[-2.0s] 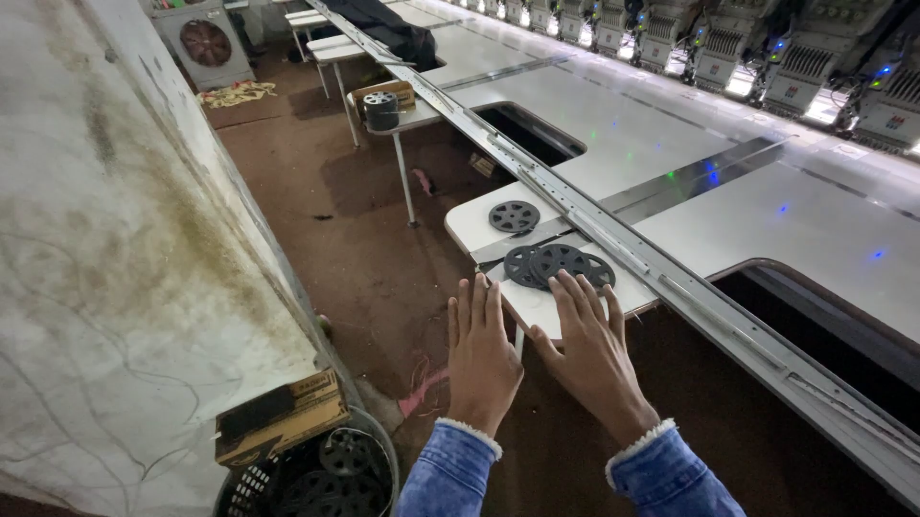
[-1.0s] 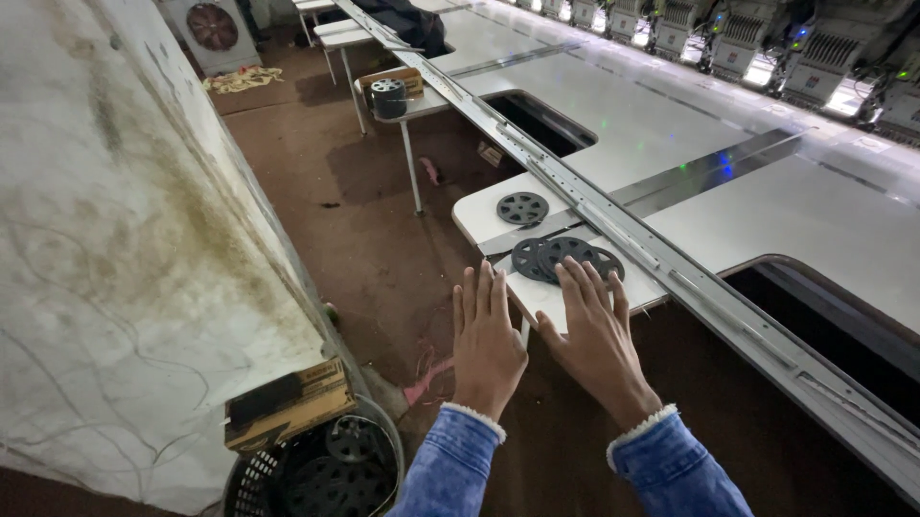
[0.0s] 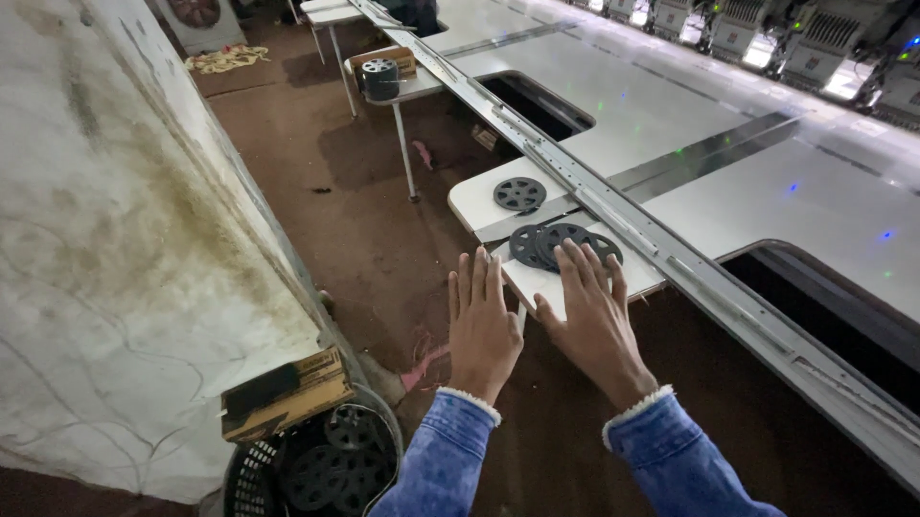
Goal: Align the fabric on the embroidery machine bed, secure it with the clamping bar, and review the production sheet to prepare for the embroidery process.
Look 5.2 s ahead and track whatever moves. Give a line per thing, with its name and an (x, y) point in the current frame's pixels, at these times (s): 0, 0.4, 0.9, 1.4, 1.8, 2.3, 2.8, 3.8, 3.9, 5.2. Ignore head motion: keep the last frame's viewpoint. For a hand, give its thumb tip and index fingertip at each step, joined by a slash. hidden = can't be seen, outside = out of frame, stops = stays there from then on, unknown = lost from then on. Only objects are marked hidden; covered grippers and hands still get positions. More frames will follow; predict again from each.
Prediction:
black fabric with red border: (413, 11) (413, 11) (413, 11) (413, 11) (413, 11) (413, 11) (413, 11) (457, 47) (460, 56) (553, 73)
left hand: (505, 318)/(495, 257) (505, 309)/(494, 260) (490, 292)/(475, 256) (453, 248)/(430, 219) (415, 224)/(394, 195) (430, 274)/(408, 240) (460, 209)/(455, 181) (530, 151)/(542, 138) (539, 151)/(555, 140) (588, 122)/(611, 113)
right hand: (535, 298)/(557, 251) (540, 298)/(563, 251) (525, 299)/(536, 251) (470, 245)/(476, 204) (429, 225)/(437, 185) (437, 291)/(451, 248) (460, 223)/(486, 196) (562, 210)/(576, 207) (564, 225)/(582, 217) (757, 165)/(764, 141)

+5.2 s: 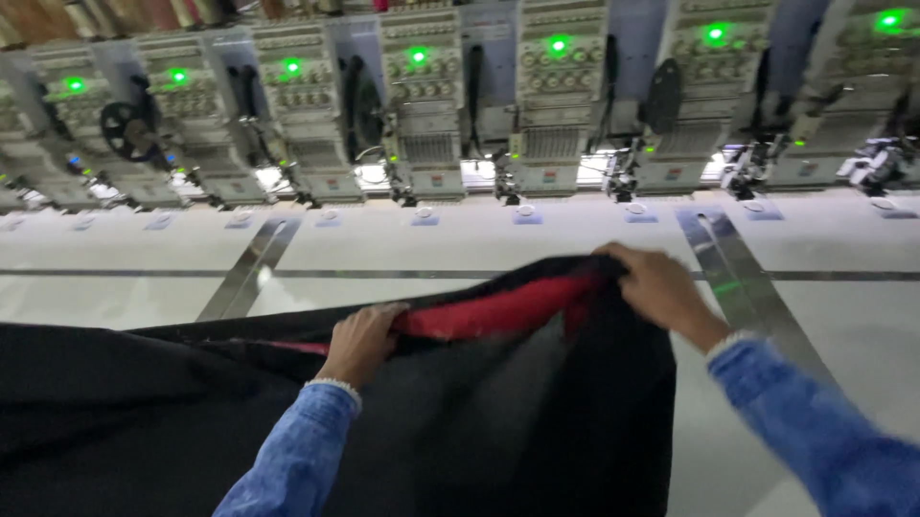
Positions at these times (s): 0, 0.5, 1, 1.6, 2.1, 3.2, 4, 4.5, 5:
black fabric with red border: (402, 409) (533, 313) (475, 389) (420, 390) (413, 419) (511, 464) (552, 430) (525, 401) (606, 458)
left hand: (391, 333)/(403, 302) (523, 190)/(532, 161) (502, 261)/(517, 242) (538, 288)/(547, 276) (547, 337)/(573, 304) (663, 399)/(643, 357) (618, 381)/(597, 376) (636, 314)/(606, 320) (756, 328)/(735, 289)
right hand: (625, 276)/(601, 248) (860, 301)/(862, 284) outside outside (640, 422)/(658, 397) (653, 377)/(653, 384) outside (893, 480)/(858, 383) (727, 302)/(717, 287)

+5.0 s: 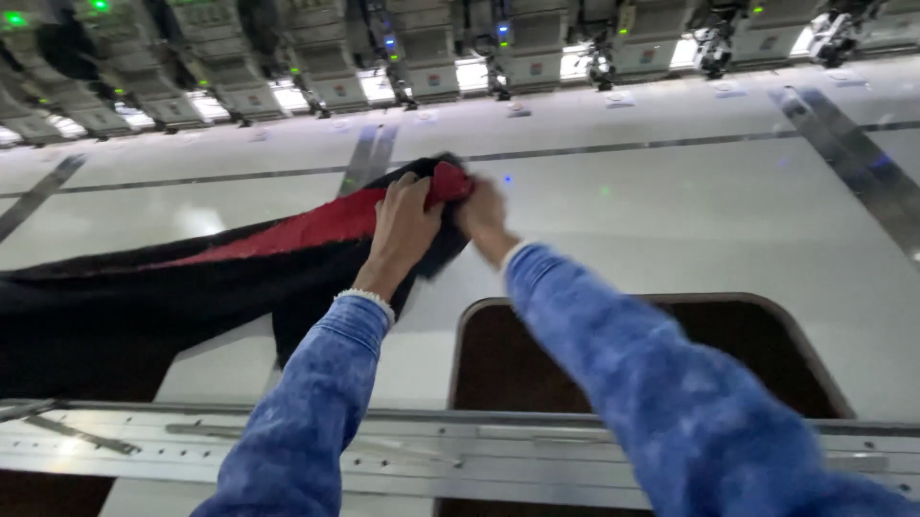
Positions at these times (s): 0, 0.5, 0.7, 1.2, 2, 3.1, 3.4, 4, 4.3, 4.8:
black fabric with red border: (244, 287) (313, 258) (326, 241) (321, 276) (336, 252) (389, 273) (467, 309) (679, 256) outside (697, 275)
left hand: (438, 208)/(433, 180) (271, 216)/(269, 211) (295, 207)/(279, 212) (273, 208)/(276, 210) (280, 178)/(296, 154) (342, 186)/(354, 163) (429, 227)/(439, 201) (629, 167)/(634, 136) (696, 158)/(732, 86) (689, 372)/(671, 365)
right hand: (454, 195)/(460, 186) (530, 114)/(521, 94) (552, 124)/(533, 83) (549, 191)/(539, 184) (542, 149)/(519, 110) (730, 126)/(698, 63) (855, 185)/(806, 158) outside outside outside

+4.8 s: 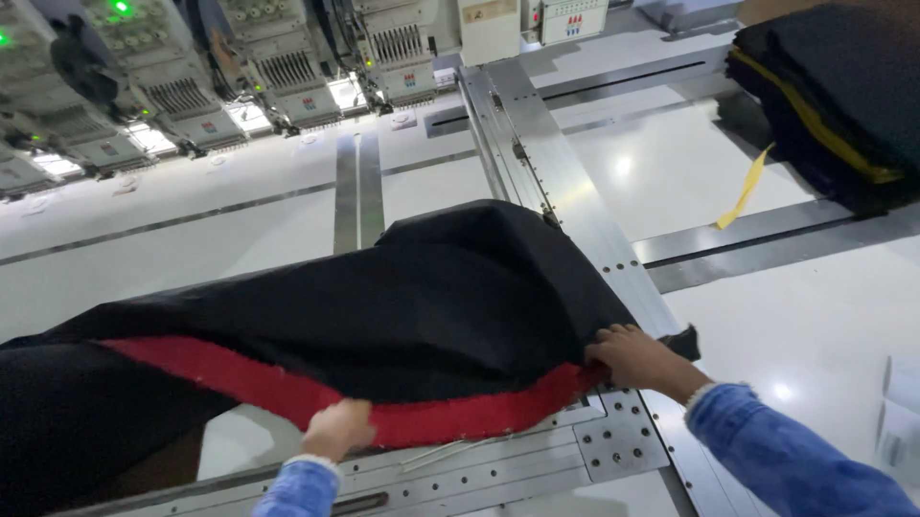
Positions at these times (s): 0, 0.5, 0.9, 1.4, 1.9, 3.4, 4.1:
black fabric with red border: (359, 330) (367, 333) (347, 344) (334, 346) (351, 344) (364, 279) (386, 289)
left hand: (371, 428)/(367, 419) (457, 417)/(456, 400) (440, 392)/(442, 391) (484, 424)/(485, 404) (491, 442)/(491, 422) (322, 300)/(326, 287) (350, 400)/(354, 378)
right hand: (603, 375)/(588, 365) (574, 407)/(575, 387) (550, 427)/(538, 387) (570, 402)/(559, 404) (581, 454)/(570, 425) (611, 235)/(604, 238) (623, 387)/(603, 348)

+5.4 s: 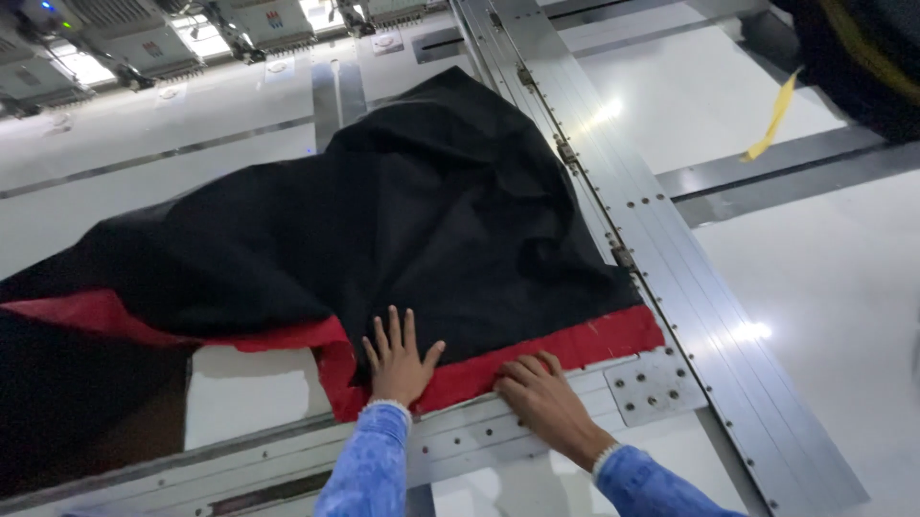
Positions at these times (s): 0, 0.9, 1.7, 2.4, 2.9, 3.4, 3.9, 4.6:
black fabric with red border: (367, 251) (397, 256) (397, 245) (372, 263) (380, 261) (381, 251) (383, 250) (371, 256)
white clamping bar: hidden (548, 361) (525, 362) (577, 366) (578, 373) (564, 363) (545, 364) (544, 361)
left hand: (442, 346)/(407, 313) (521, 259)/(523, 236) (507, 249)/(497, 221) (306, 385)/(300, 389) (496, 310)/(494, 281) (494, 276)/(482, 243) stops
right hand: (505, 399)/(497, 390) (531, 373)/(499, 347) (512, 373)/(490, 357) (572, 380)/(542, 362) (578, 379)/(544, 363) (571, 372)/(526, 353) (548, 374)/(509, 353) (552, 375)/(512, 353)

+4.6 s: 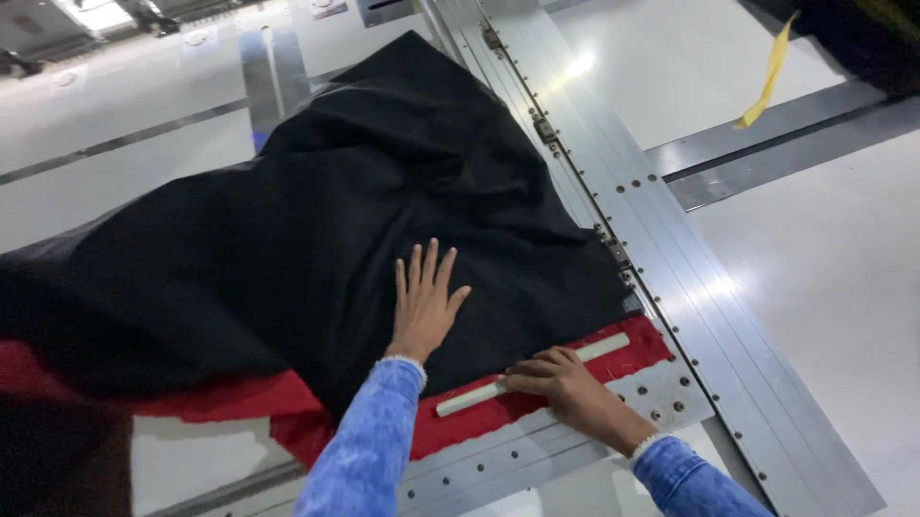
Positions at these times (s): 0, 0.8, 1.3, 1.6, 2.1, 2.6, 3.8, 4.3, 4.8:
black fabric with red border: (331, 258) (366, 239) stops
white clamping bar: (532, 375) (539, 366) (509, 367) stops
printed production sheet: outside outside outside outside outside (882, 339) outside outside outside
left hand: (466, 290)/(451, 252) (481, 402)/(481, 391) outside outside outside outside outside outside outside
right hand: (543, 398)/(497, 379) (628, 501)/(613, 482) outside outside outside outside outside outside outside

